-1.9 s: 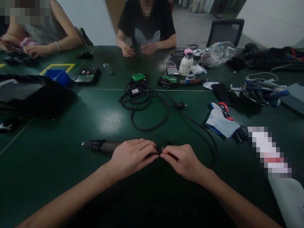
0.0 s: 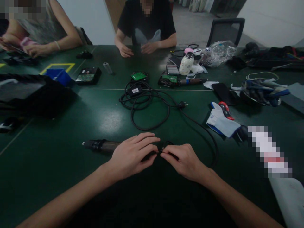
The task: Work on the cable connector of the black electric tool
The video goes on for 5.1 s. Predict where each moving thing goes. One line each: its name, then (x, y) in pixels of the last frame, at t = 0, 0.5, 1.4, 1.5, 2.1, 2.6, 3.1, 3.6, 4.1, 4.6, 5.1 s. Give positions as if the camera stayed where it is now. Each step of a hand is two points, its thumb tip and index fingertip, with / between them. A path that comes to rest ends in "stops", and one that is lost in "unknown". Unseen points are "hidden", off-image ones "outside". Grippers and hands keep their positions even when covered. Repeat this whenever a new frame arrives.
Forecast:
right hand: (162, 155)/(164, 158) (162, 154)/(164, 158) (162, 155)/(164, 158) (162, 154)/(164, 158) (163, 154)/(166, 157) (163, 153)/(166, 157) (163, 154)/(164, 156) (162, 154)/(164, 157) (163, 154)/(159, 152) stops

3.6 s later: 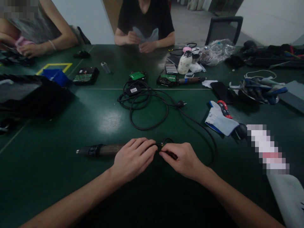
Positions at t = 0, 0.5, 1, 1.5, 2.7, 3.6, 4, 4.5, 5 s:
right hand: (161, 153)/(163, 156) (162, 153)/(158, 151) (161, 153)/(156, 151) (158, 150)/(157, 151) (159, 150)/(155, 149) stops

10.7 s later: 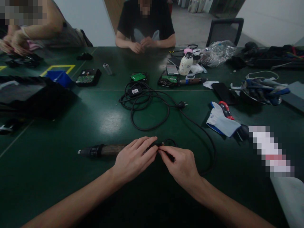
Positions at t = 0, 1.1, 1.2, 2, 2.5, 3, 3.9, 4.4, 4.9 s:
black electric screwdriver: (117, 150) (118, 150) (118, 150) (117, 150) (117, 151) (118, 152) (30, 158) (68, 156) (122, 148)
black power cable with connector: (168, 155) (168, 155) (169, 155) (168, 154) (168, 155) (168, 155) (86, 126) (129, 143) (168, 153)
left hand: (154, 153)/(157, 147) (154, 152)/(156, 147) (154, 153)/(157, 147) (154, 153)/(157, 147) (154, 154)/(157, 146) (152, 153)/(157, 150) (87, 128)/(86, 125) (132, 146)/(133, 146) (175, 171)/(173, 170)
right hand: (162, 151)/(157, 149) (162, 151)/(157, 149) (162, 150)/(157, 148) (162, 150)/(157, 148) (161, 150)/(157, 149) (158, 154)/(160, 154) (170, 149)/(165, 145) (169, 153)/(161, 149) (175, 165)/(166, 166)

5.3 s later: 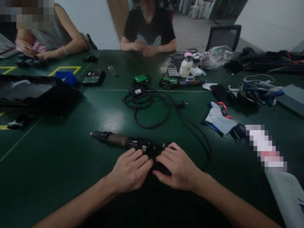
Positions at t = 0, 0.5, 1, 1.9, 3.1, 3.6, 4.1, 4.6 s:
black electric screwdriver: (126, 141) (124, 140) (125, 135) (127, 142) stops
black power cable with connector: (162, 152) (164, 151) (169, 147) (171, 159) (169, 154) stops
left hand: (148, 165)/(150, 165) (152, 150)/(156, 143) (155, 141)/(156, 135) (156, 156)/(161, 149) (155, 158)/(164, 150) (156, 158)/(163, 150) stops
right hand: (155, 168)/(158, 165) (161, 154)/(160, 155) (166, 149)/(162, 156) (164, 158)/(173, 164) (166, 158)/(170, 163) (169, 156)/(170, 155) (169, 155)/(167, 153) (168, 156)/(166, 154)

